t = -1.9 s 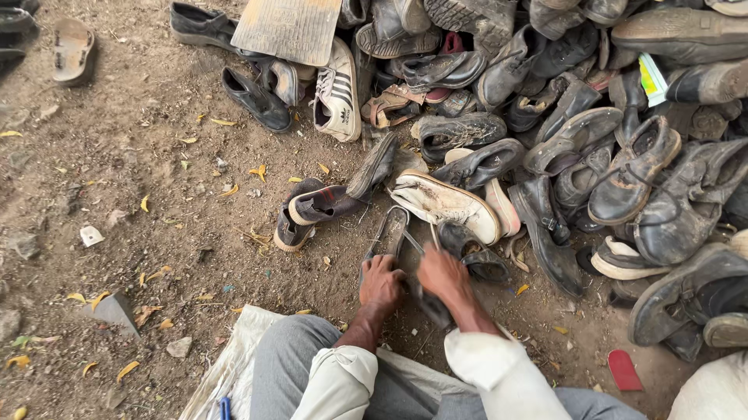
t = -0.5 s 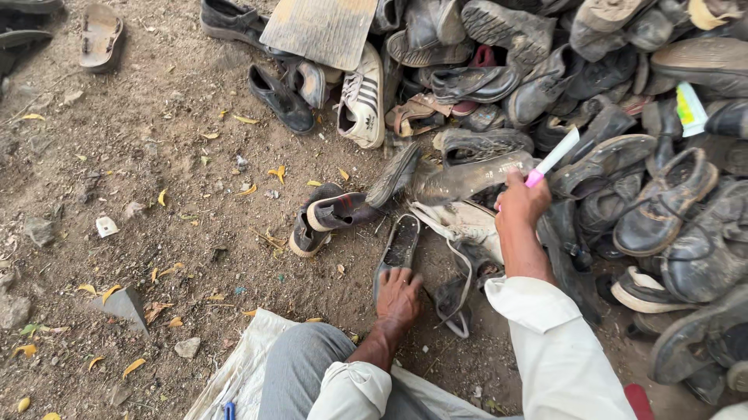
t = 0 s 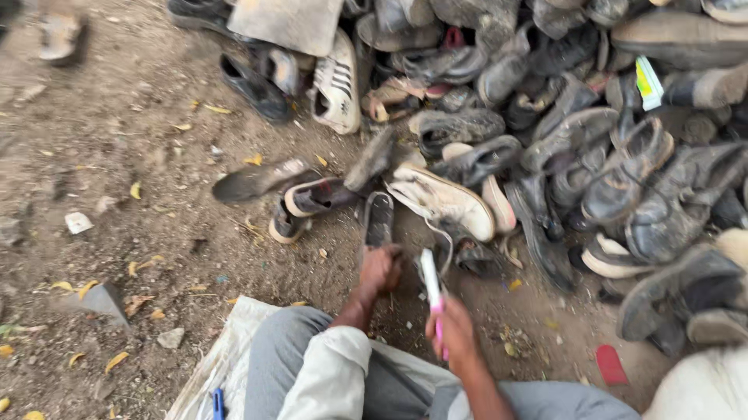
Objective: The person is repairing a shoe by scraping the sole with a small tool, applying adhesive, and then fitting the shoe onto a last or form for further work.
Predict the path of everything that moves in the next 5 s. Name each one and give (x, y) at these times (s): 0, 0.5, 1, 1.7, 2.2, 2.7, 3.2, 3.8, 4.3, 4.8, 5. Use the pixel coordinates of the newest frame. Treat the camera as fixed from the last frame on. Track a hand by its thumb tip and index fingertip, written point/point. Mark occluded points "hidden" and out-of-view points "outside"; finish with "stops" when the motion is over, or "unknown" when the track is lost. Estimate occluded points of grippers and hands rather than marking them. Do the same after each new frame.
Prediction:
pink-handled knife: (435, 299) (420, 302) (395, 320) (402, 329) (435, 300) (419, 304) (410, 305) (386, 308) (389, 305) stops
black shoe sole: (379, 233) (380, 243) (378, 241) (379, 246) (381, 258) (363, 258) (370, 258) (372, 257) (373, 252) (373, 262) (374, 260)
dark grey insole: hidden hidden hidden hidden hidden hidden hidden (398, 258) (391, 240) (400, 280) (401, 278)
dark strip of shoe upper: (437, 251) (423, 273) (419, 260) (433, 236) stops
left hand: (405, 255)/(406, 253) (403, 252)/(404, 250) (399, 247)/(402, 246) (389, 243)/(385, 241) (403, 264)/(392, 230) (407, 279)/(407, 266) (409, 266)/(407, 261) (404, 248)/(405, 245) (394, 230)/(396, 229) (389, 267)/(383, 251) (379, 274)/(375, 274)
right hand: (436, 310)/(428, 299) (416, 308)/(412, 310) (395, 325)/(394, 327) (406, 341)/(403, 346) (431, 311)/(425, 310) (420, 310)/(420, 309) (408, 313)/(406, 316) (382, 316)/(381, 318) (373, 296)/(368, 294) (389, 298)/(389, 299) (390, 305)/(386, 307)

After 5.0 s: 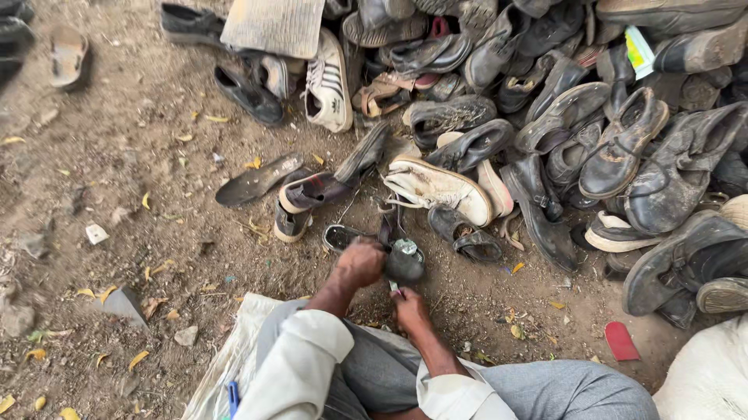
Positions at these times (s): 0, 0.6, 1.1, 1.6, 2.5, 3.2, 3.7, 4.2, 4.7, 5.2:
pink-handled knife: (394, 289) (385, 280) (410, 269) (431, 271) (408, 275) (458, 267) (449, 274) (451, 269) (424, 286) (433, 263)
black shoe sole: (374, 251) (380, 249) (380, 247) (380, 247) (380, 247) (380, 247) (373, 254) (373, 256) (331, 188) hidden
dark dusty insole: (259, 180) (259, 180) (259, 180) (259, 180) (194, 198) hidden hidden hidden hidden hidden
dark grey insole: (401, 266) (380, 227) (369, 204) (296, 199) (169, 203) hidden hidden hidden hidden hidden
worn white sneaker: (439, 190) (439, 190) (439, 190) (439, 190) (439, 190) (439, 190) (439, 190) (439, 190) (439, 190) (433, 174)
left hand: (379, 264)/(376, 264) (386, 246)/(385, 242) (374, 218)/(364, 214) (293, 183)/(279, 180) (195, 237)/(181, 206) (320, 296)/(304, 265) (364, 269)/(368, 256) (355, 275)/(363, 260) (374, 197)/(364, 209) (405, 175)/(388, 176)
right hand: (393, 293)/(389, 296) (381, 283)/(377, 288) (408, 282)/(405, 286) (436, 293)/(432, 294) (416, 290)/(415, 290) (471, 292)/(469, 288) (463, 297)/(464, 288) (468, 294)/(467, 288) (446, 306)/(442, 295) (445, 269)/(458, 251)

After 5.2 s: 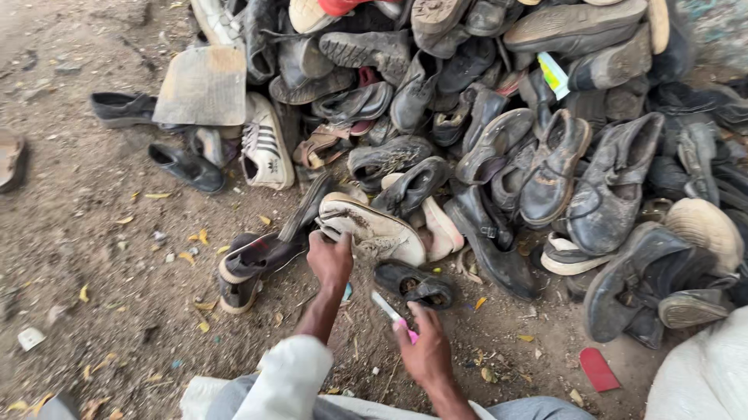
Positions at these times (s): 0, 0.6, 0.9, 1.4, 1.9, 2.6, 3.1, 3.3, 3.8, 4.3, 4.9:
pink-handled knife: (394, 316) (398, 329) (400, 336) stops
worn white sneaker: (372, 229) (375, 297) (336, 315) (320, 294) (302, 304) (333, 307) (337, 310) (327, 302) (333, 296) (323, 306) (346, 317)
left hand: (346, 233)/(331, 235) (384, 339)/(375, 314) (360, 269)/(360, 268) (321, 282)/(306, 287) (291, 279)/(282, 306) (302, 306)/(303, 314) (299, 288)/(303, 302) (294, 288)/(298, 300) (293, 287)/(292, 304) (279, 283)/(281, 305) (291, 276)/(283, 287)
right hand: (397, 327)/(411, 304) (387, 309)/(397, 310) (343, 311)/(351, 308) (307, 319)/(313, 312) (288, 343)/(296, 316) (321, 317)/(316, 340) (323, 325)/(319, 337) (312, 326)/(326, 315) (304, 326)/(310, 332) (301, 381)/(316, 369) (428, 357)/(407, 345)

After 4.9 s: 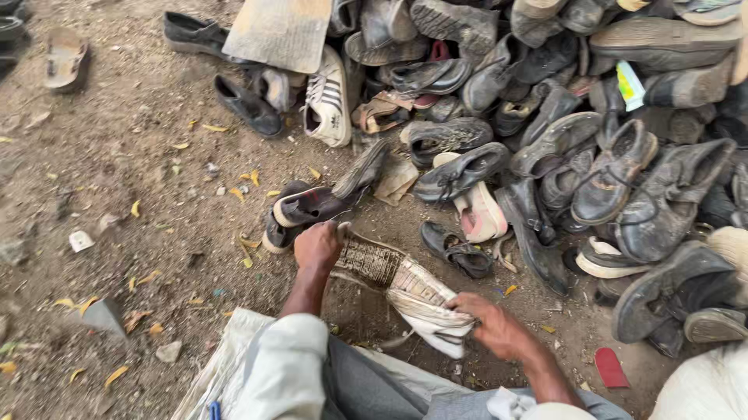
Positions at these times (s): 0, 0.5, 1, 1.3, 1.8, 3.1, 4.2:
worn white sneaker: (392, 274) (387, 280) (352, 269) (346, 251) (344, 241) (355, 227) (355, 227)
left hand: (344, 225)/(332, 235) (356, 242)/(350, 240) (397, 231)/(381, 250) (397, 224)/(380, 228) (412, 204)/(397, 219) (391, 168)/(383, 187) (212, 266)/(217, 256)
right hand: (467, 323)/(447, 309) (431, 310)/(446, 274) (407, 295)/(417, 290) (410, 295)/(425, 297) (415, 281)/(432, 288) (411, 269)/(413, 273) (468, 299)/(475, 275)

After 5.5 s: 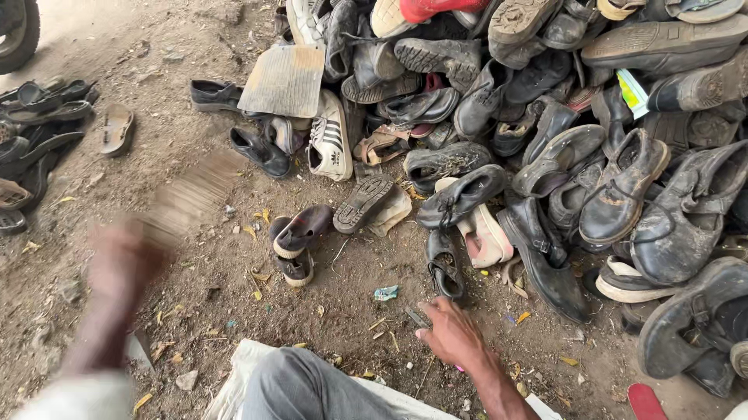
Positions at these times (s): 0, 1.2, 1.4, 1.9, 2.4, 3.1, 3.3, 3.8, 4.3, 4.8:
pink-handled knife: (443, 347) (443, 347) (443, 347) (443, 347) (425, 333) (407, 296) (400, 303) (388, 299) (394, 303) (390, 296)
grey lace-up shoe: (363, 203) (391, 274) (384, 273) (387, 277) (385, 271) (395, 269) (394, 272) (390, 273) (395, 276) (397, 272)
left hand: (150, 228)/(127, 224) (389, 289)/(386, 302) (382, 296)/(399, 304) (409, 302)/(397, 290) (377, 308)/(384, 304) (388, 303)/(391, 296) (385, 305)/(389, 299) (385, 314)/(389, 307) (391, 309)/(391, 300) (390, 304)/(388, 302)
right hand: (422, 335)/(425, 305) (421, 314)/(437, 285) (409, 316)/(414, 286) (448, 315)/(452, 312) (444, 350)/(444, 357) (429, 309)/(433, 323) (415, 313)/(421, 323) (405, 314)/(406, 315) (407, 319)/(411, 323) (403, 314)/(406, 315)

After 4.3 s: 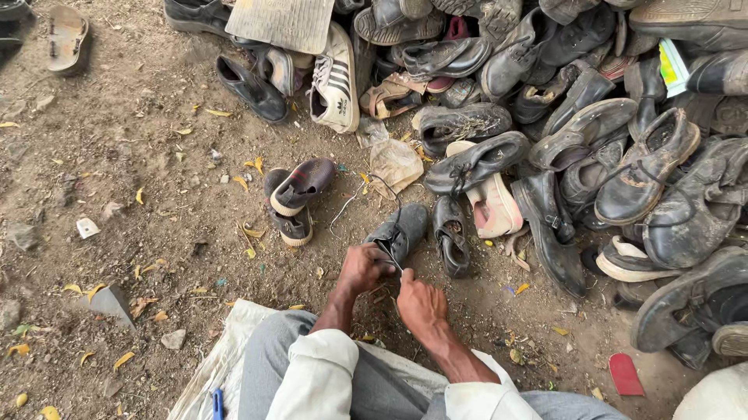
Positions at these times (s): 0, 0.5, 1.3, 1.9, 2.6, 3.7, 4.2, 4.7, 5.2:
pink-handled knife: (396, 265) (391, 258) (395, 268) (399, 281) (391, 305) (402, 291) (403, 287) (402, 289) (390, 290)
left hand: (392, 271)/(391, 262) (390, 266)/(388, 263) (390, 265)/(388, 261) (391, 264)/(389, 261) (397, 263)/(395, 258) (400, 268)/(404, 263) (406, 275)/(400, 271) (410, 269)/(409, 264) (410, 258)/(409, 256)
right hand: (408, 281)/(411, 285) (402, 275)/(405, 276) (401, 278)/(405, 281) (400, 290)/(398, 295) (390, 311)/(387, 311) (398, 294)/(390, 305) (403, 297)/(396, 306) (397, 297)/(392, 310) (384, 296)/(378, 308)

